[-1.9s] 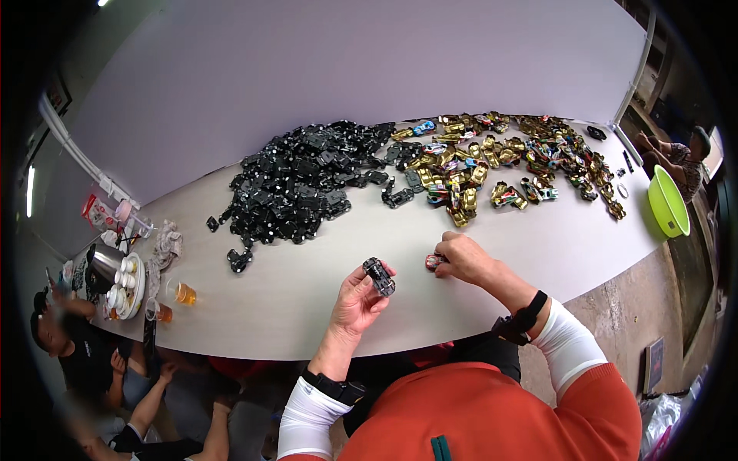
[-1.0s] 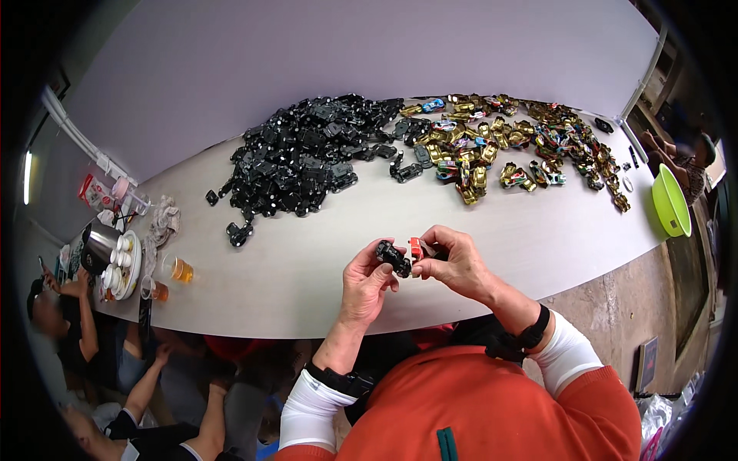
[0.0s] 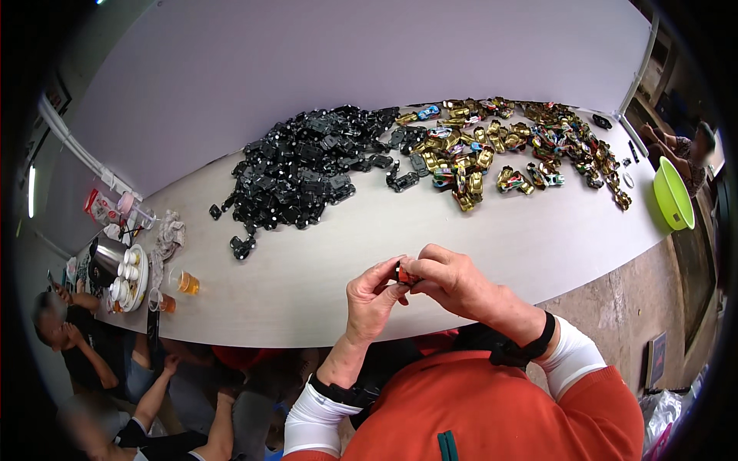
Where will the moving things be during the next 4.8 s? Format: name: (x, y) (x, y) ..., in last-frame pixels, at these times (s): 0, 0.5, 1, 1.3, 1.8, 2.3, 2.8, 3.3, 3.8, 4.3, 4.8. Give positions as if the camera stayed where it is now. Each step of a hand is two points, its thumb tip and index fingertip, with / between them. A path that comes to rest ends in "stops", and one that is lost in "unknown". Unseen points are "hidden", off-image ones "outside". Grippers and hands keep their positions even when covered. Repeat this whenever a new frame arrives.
black toy car chassis: (400, 274) (406, 289) (400, 285) (403, 289) (405, 288) (413, 289) (390, 276) (392, 276) (393, 280) (396, 260) (393, 284)
red toy car shell: (406, 274) (410, 283) (414, 288) (414, 290) (414, 287) (415, 280) (401, 270) (402, 264) (403, 257) (403, 251) (400, 276)
left hand: (408, 284)/(403, 257) (409, 297)/(407, 270) (406, 300)/(406, 270) (404, 301)/(406, 270) (410, 297)/(408, 267) (421, 291)/(417, 267) (379, 271)/(385, 265) (388, 268)/(385, 271) (389, 272)/(385, 274) (394, 256)/(391, 258) (401, 284)/(399, 273)
right hand: (416, 288)/(405, 269) (418, 300)/(408, 279) (418, 299)/(413, 281) (418, 300)/(408, 282) (420, 295)/(409, 276) (423, 299)/(421, 275) (427, 269)/(417, 265) (418, 270)/(413, 268) (420, 277)/(407, 278) (420, 267)/(409, 256) (424, 276)/(418, 277)

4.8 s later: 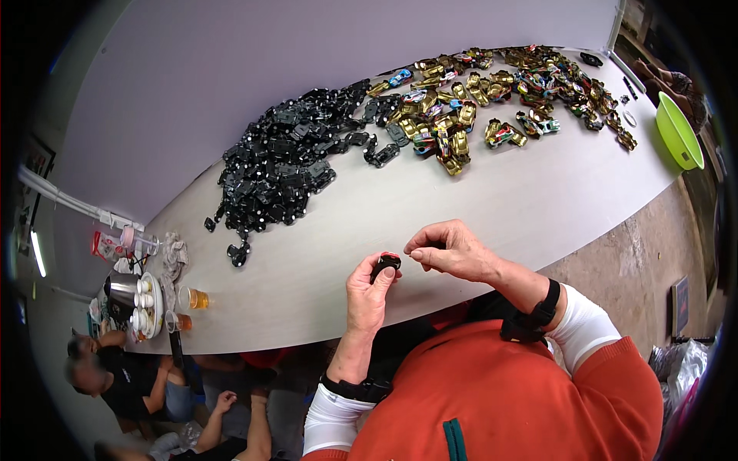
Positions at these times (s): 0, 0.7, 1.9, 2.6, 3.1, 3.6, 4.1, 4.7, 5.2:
black toy car chassis: (385, 267) (395, 276) (402, 275) hidden hidden hidden hidden hidden hidden
small black screwdriver: (429, 247) (425, 257) hidden (489, 238) hidden hidden hidden hidden hidden
left hand: (393, 266)/(391, 254) (403, 277)/(406, 267) (408, 276)/(411, 269) (415, 317)/(413, 309) (398, 324)/(400, 316) (396, 330)/(399, 324) (409, 335)/(409, 327) (243, 218)/(218, 209) (249, 160)/(237, 152)
right hand: (413, 255)/(409, 256) (411, 271)/(413, 270) (416, 265)/(418, 272) (484, 224)/(484, 221) (477, 220)/(480, 220) (477, 208)/(479, 207) (476, 218)/(477, 217) (489, 218)/(480, 210) (513, 219)/(498, 200)

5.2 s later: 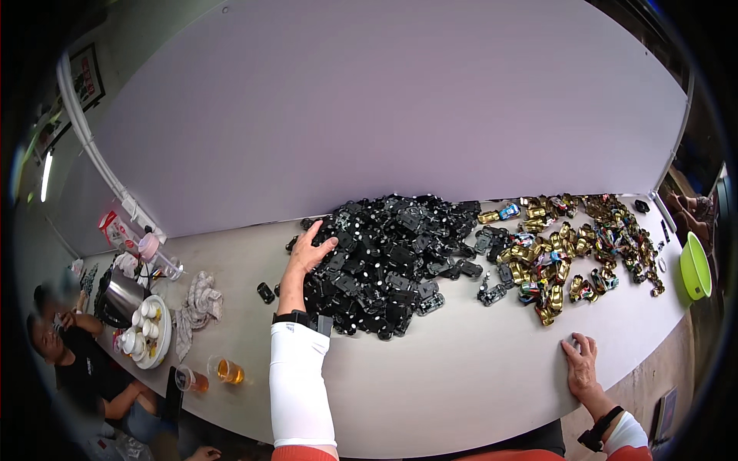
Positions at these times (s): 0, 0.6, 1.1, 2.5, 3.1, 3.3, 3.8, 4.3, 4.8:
black toy car chassis: hidden hidden (441, 354) (521, 350) (492, 360) (478, 374) (471, 379) (489, 382) (490, 378)
gold toy car shell: hidden hidden hidden hidden hidden hidden hidden (548, 307) (514, 368)
pile of black toy car chassis: (383, 260) (389, 269) (396, 278) (400, 290) stops
left hand: (337, 242)/(318, 222) (365, 267)/(338, 245) (365, 283)/(329, 267) (434, 405)/(425, 392) (498, 392)/(489, 372) (502, 391)/(494, 370) (498, 391)/(494, 377) (502, 394)/(501, 381) (504, 393)/(506, 377)
right hand: (569, 360)/(564, 345) (571, 353)/(565, 339) (563, 353)/(558, 341) (538, 365)/(541, 350) (517, 379)/(523, 361) (511, 395)/(516, 377) (540, 335)/(543, 328) (548, 310)/(551, 308) (519, 363)/(518, 360)

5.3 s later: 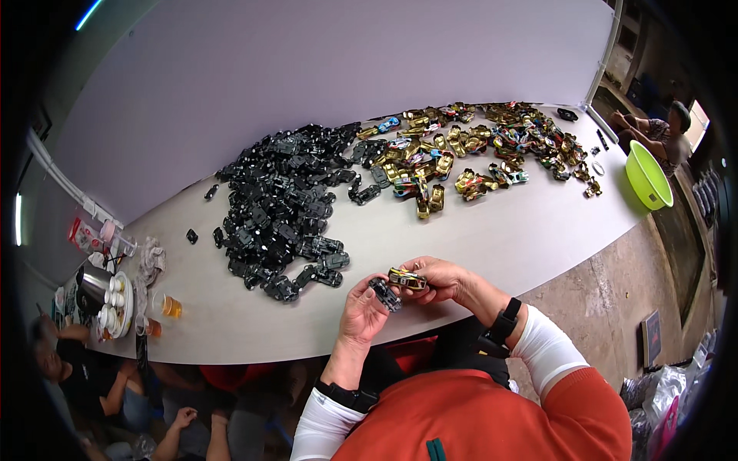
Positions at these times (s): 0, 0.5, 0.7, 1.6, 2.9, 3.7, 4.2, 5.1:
black toy car chassis: (385, 294) (387, 291) (374, 284) (387, 288) (371, 285) (382, 288) (388, 290) (395, 289)
gold toy car shell: (407, 279) (404, 271) (415, 265) (398, 286) (403, 277) (404, 279) (395, 290) (400, 289)
left hand: (370, 290)/(383, 276) (374, 289)/(382, 272) (365, 287)/(367, 267) (388, 298)/(381, 272) (363, 286)/(359, 263) (380, 295)/(374, 268) (395, 301)/(385, 274) (397, 297)/(389, 273)
right hand: (401, 279)/(396, 284) (406, 283)/(400, 264) (415, 277)/(412, 261) (403, 298)/(392, 268) (403, 287)/(398, 259) (408, 289)/(404, 261) (405, 300)/(392, 273) (406, 301)/(394, 278)

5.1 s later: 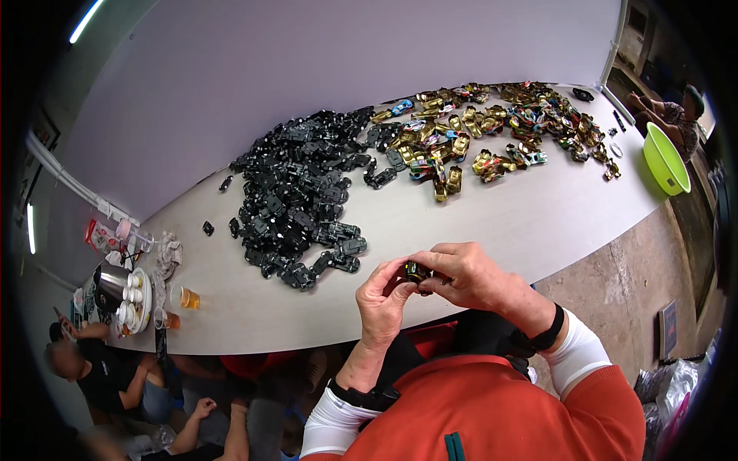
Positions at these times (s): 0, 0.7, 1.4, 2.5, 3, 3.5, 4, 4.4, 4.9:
black toy car chassis: (413, 274) (409, 279) (396, 273) (401, 292) (375, 270) (387, 271) (386, 273) (396, 290) (398, 291)
gold toy car shell: (419, 274) (413, 275) (397, 266) (405, 288) hidden hidden hidden hidden hidden
left hand: (415, 282)/(407, 257) (415, 275)/(403, 255) (397, 271)/(396, 262) (409, 293)/(409, 287) (373, 266)/(370, 263) (386, 267)/(383, 264) (392, 267)/(390, 264) (403, 293)/(405, 281) (407, 294)/(409, 280)
right hand: (424, 286)/(411, 262) (422, 298)/(414, 268) (414, 285)/(413, 280) (413, 290)/(411, 281) (422, 263)/(428, 270) (411, 279)/(407, 280) (425, 269)/(420, 275) (419, 282)/(411, 285) (419, 284)/(414, 286)

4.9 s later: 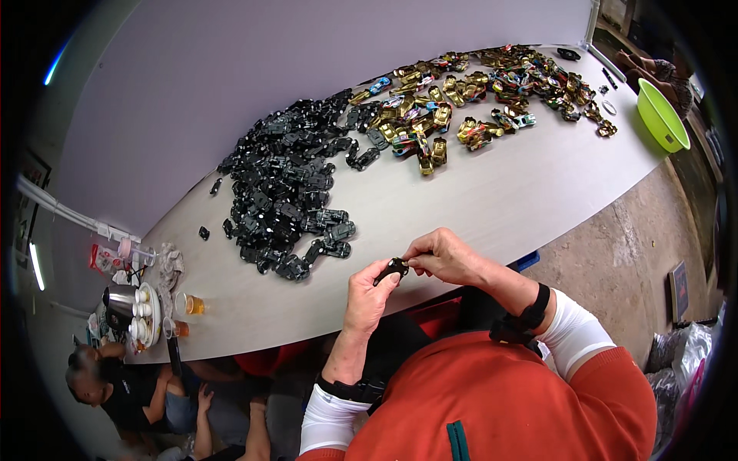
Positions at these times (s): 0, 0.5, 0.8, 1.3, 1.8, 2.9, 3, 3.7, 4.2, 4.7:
black toy car chassis: (391, 272) (424, 333) hidden hidden hidden hidden hidden hidden hidden hidden
black toy car chassis: (341, 232) (341, 232) (341, 232) (358, 218) (371, 250) (393, 220) (395, 214) (404, 232) (375, 246) (378, 254)
gold toy car shell: (439, 152) (439, 152) (439, 152) (439, 152) (439, 152) (402, 179) (399, 187) (409, 217) (443, 224) (443, 216)
small black screwdriver: (420, 258) (453, 224) hidden hidden hidden hidden hidden hidden hidden hidden
left hand: (400, 275)/(401, 260) (430, 336)/(434, 332) (428, 337)/(425, 324) (356, 249)/(358, 237) (365, 251)/(369, 238) (378, 229)/(389, 211) (381, 220)/(391, 202) (419, 256)/(417, 232) (363, 252)/(371, 233) (373, 261)/(373, 238)
right hand: (411, 263)/(407, 266) (445, 212)/(443, 217) (374, 248)/(371, 236) (374, 219)/(379, 231) (448, 163)/(452, 159) (424, 165)/(427, 169) (421, 176)/(423, 180) (410, 216)/(410, 216) (428, 202)/(437, 191) (437, 230)/(455, 213)

